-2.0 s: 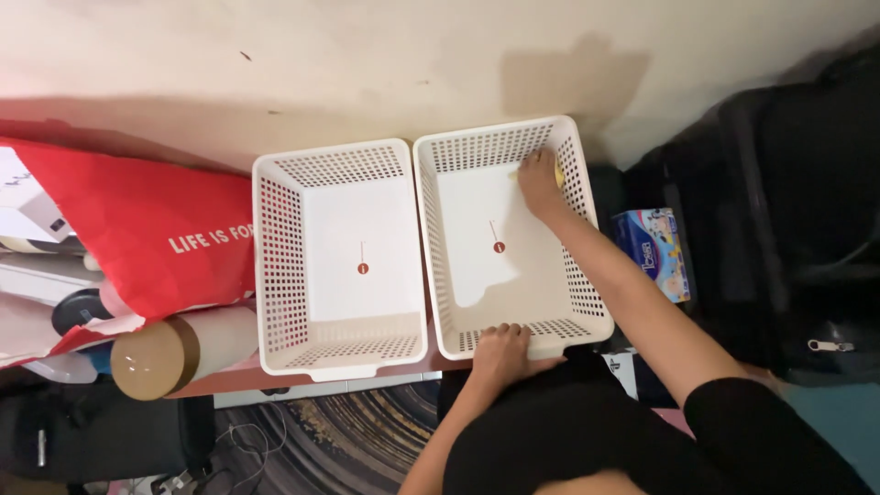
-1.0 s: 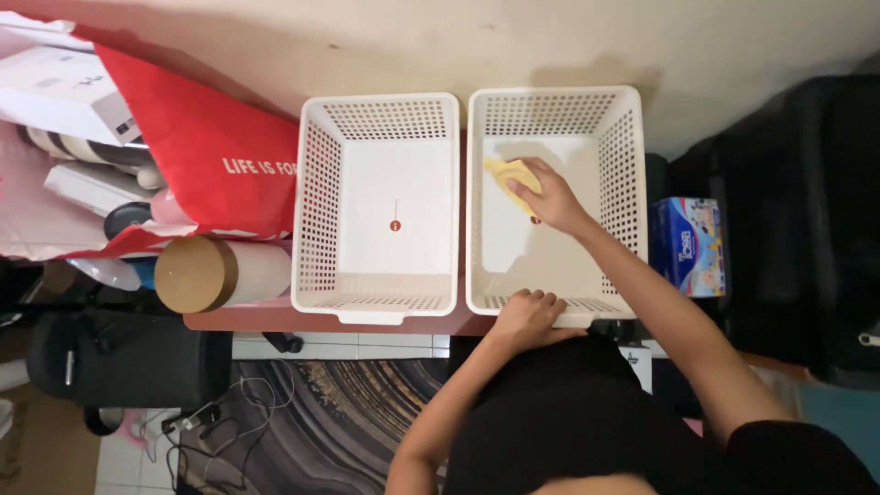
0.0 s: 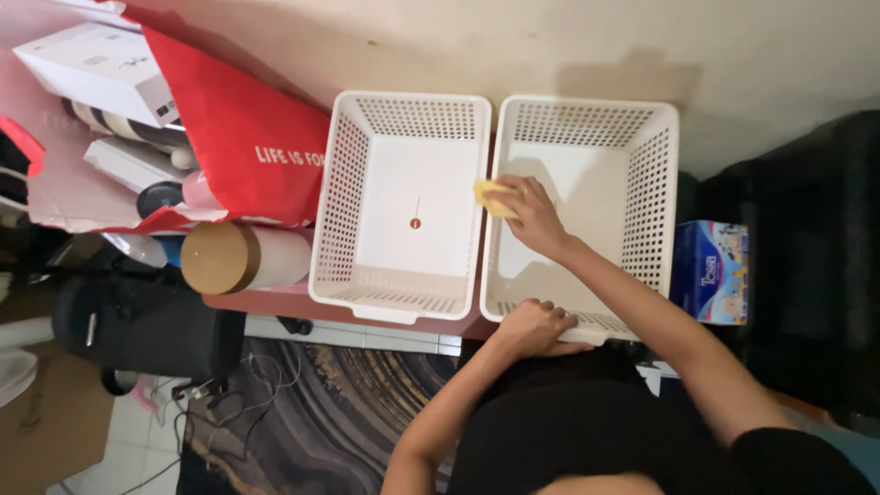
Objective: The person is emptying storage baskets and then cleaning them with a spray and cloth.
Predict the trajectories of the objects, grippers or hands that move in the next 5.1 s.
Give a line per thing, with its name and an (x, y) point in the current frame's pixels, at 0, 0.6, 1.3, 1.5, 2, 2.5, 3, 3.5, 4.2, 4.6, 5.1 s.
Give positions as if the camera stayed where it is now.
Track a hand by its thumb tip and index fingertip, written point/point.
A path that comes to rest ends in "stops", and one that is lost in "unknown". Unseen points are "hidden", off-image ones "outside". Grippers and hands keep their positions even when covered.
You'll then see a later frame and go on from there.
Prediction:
yellow cleaning cloth: (495, 198) (551, 172) (500, 245) (518, 276) (506, 158) (520, 216) (564, 296) (578, 320) (589, 340) (692, 319) (651, 275)
left hand: (585, 348)/(562, 325) (546, 327)/(525, 301) (542, 343)/(506, 315) (542, 340)/(505, 313) (540, 345)/(502, 317) (542, 339)/(505, 308) (550, 338)/(513, 304) (535, 320)/(517, 302) (524, 313)/(519, 305) (540, 336)/(527, 305) (610, 354)/(571, 330)
right hand: (506, 214)/(484, 195) (548, 170)/(540, 164) (496, 243)/(501, 238) (519, 271)/(512, 263) (514, 175)/(505, 150) (518, 238)/(491, 221) (557, 301)/(551, 292) (561, 328)/(563, 315) (577, 345)/(583, 332) (687, 336)/(699, 327) (640, 292)/(644, 260)

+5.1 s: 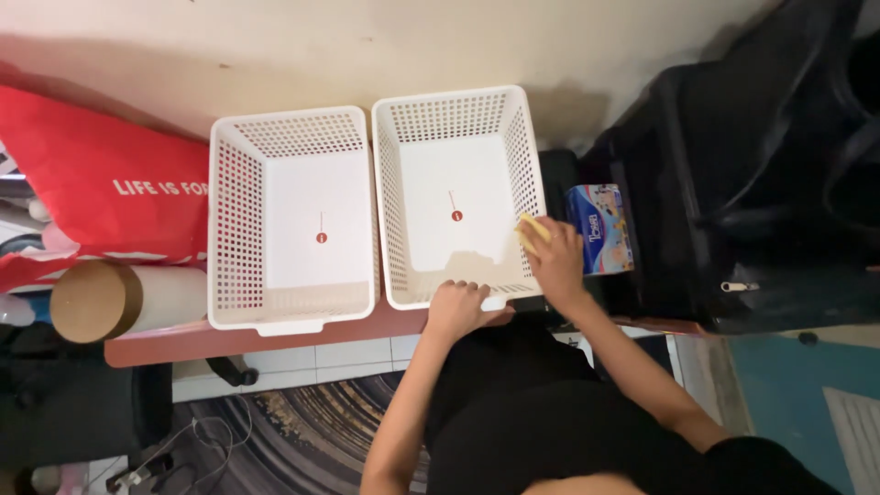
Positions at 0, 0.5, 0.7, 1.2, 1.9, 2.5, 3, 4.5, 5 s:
yellow cleaning cloth: (531, 231) (520, 114) (517, 116) (529, 218) (441, 257) (502, 276) (431, 281) (449, 240) (431, 271)
white perforated plastic basket: (459, 198) (463, 204) (459, 201) (459, 199) (452, 197) (445, 194) (438, 197) (431, 187) (440, 187)
left hand: (512, 311)/(479, 299) (512, 314)/(476, 303) (512, 308)/(477, 296) (508, 306)/(471, 293) (412, 278)/(406, 273) (403, 260)/(400, 267) (387, 242)/(362, 207) (470, 300)/(447, 271) (475, 298)/(447, 273)
right hand: (526, 249)/(521, 219) (513, 118)/(514, 105) (508, 125)/(511, 112) (523, 232)/(521, 212) (434, 271)/(434, 255) (507, 290)/(490, 267) (433, 295)/(422, 273) (442, 247)/(443, 238) (438, 272)/(433, 269)

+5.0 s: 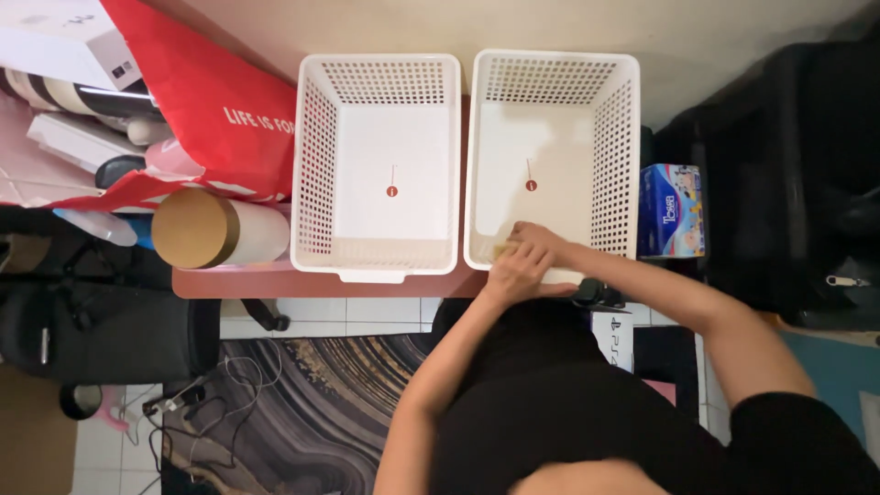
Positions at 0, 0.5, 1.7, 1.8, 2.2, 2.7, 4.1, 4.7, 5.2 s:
yellow cleaning cloth: (505, 250) (495, 240) (468, 158) (475, 199) (482, 242) (484, 244) (553, 162) (507, 175) (479, 118)
left hand: (575, 283)/(547, 254) (574, 279)/(542, 259) (578, 277)/(542, 263) (577, 277)/(541, 263) (574, 277)/(540, 262) (575, 280)/(543, 261) (577, 289)/(545, 262) (576, 298)/(552, 273) (572, 304)/(546, 284)
right hand: (513, 251)/(506, 249) (489, 240)/(497, 242) (465, 175)/(461, 156) (471, 214)/(461, 199) (484, 257)/(479, 256) (480, 256)/(474, 251) (546, 181)/(547, 157) (516, 181)/(499, 163) (483, 129)/(472, 109)

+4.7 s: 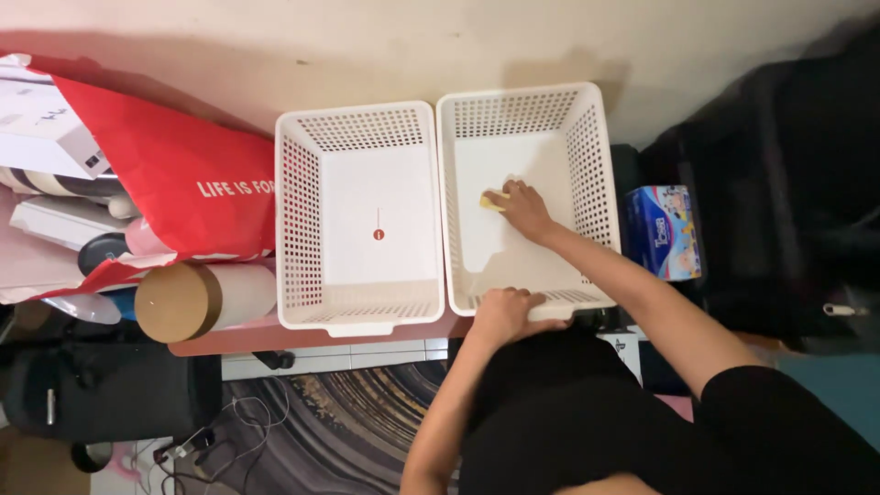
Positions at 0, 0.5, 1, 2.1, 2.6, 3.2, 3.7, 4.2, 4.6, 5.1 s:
yellow cleaning cloth: (492, 201) (462, 145) (467, 153) (499, 251) (473, 154) (507, 152) (502, 218) (528, 284) (499, 285) (497, 190)
left hand: (563, 326)/(540, 300) (560, 332)/(535, 311) (561, 329)/(537, 308) (566, 338)/(538, 312) (564, 317)/(534, 305) (565, 323)/(530, 309) (566, 327)/(527, 310) (565, 326)/(534, 294) (561, 323)/(531, 303) (565, 321)/(526, 311)
right hand: (502, 206)/(483, 190) (466, 156)/(454, 138) (467, 162)/(457, 147) (503, 255)/(493, 246) (490, 159)/(468, 149) (527, 159)/(501, 148) (520, 229)/(497, 221) (529, 294)/(517, 283) (517, 299)/(497, 284) (503, 201)/(498, 184)

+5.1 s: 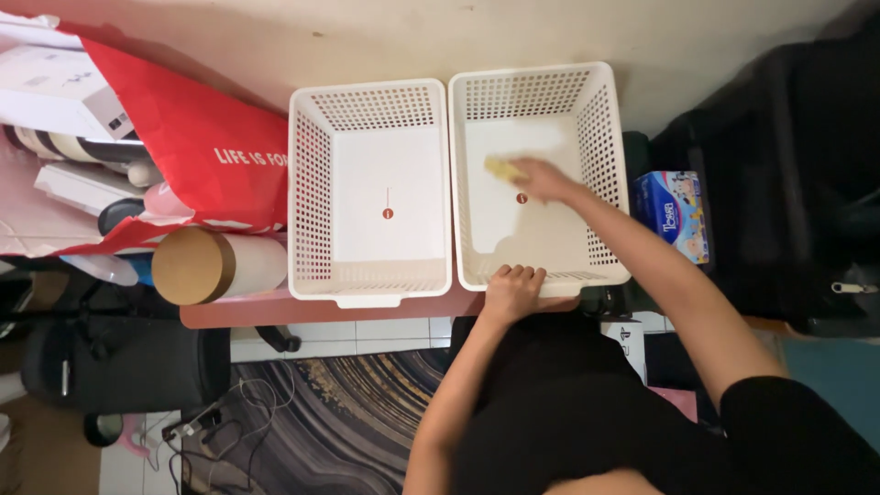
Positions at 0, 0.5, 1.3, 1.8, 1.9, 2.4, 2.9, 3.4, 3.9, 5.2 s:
yellow cleaning cloth: (503, 170) (470, 167) (522, 157) (548, 145) (553, 164) (563, 246) (501, 221) (523, 112) (479, 165) (493, 106)
white perforated plastic basket: (538, 179) (538, 172) (533, 173) (535, 174) (533, 172) (535, 170) (536, 167) (532, 161) (537, 160) (541, 159)
left hand: (570, 295)/(532, 286) (572, 290)/(530, 279) (567, 290)/(525, 279) (569, 291)/(526, 279) (569, 292)/(526, 276) (566, 286)/(528, 261) (566, 284)/(530, 265) (565, 278)/(526, 265) (566, 281)/(525, 265) (567, 285)/(531, 263)
right hand: (510, 182)/(505, 165) (479, 190)/(466, 165) (539, 163)/(520, 160) (538, 159)/(535, 144) (540, 180)/(537, 164) (555, 247)/(533, 237) (507, 227)/(494, 212) (519, 115)/(518, 100) (485, 178)/(471, 159) (504, 119)/(491, 106)

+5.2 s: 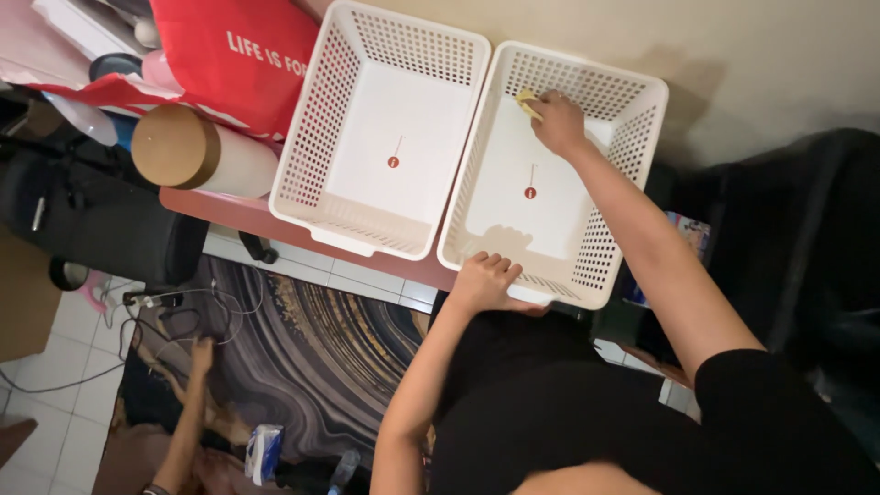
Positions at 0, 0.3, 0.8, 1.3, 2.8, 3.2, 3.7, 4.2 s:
yellow cleaning cloth: (528, 103) (510, 109) (489, 174) (480, 257) (494, 131) (461, 234) (510, 148) (532, 122)
white perforated plastic basket: (553, 175) (552, 174) (548, 174) (542, 183) (541, 190) (532, 195) (538, 189) (537, 185)
left hand: (536, 306)/(509, 273) (537, 307)/(506, 276) (538, 307)/(508, 274) (535, 311)/(509, 265) (530, 320)/(503, 285) (525, 321)/(501, 278) (528, 317)/(499, 279) (529, 314)/(496, 276)
right hand: (534, 120)/(525, 103) (522, 127)/(505, 104) (509, 190)/(479, 180) (503, 269)/(487, 259) (503, 157)/(482, 131) (479, 245)/(452, 234) (516, 174)/(503, 153) (534, 135)/(528, 118)

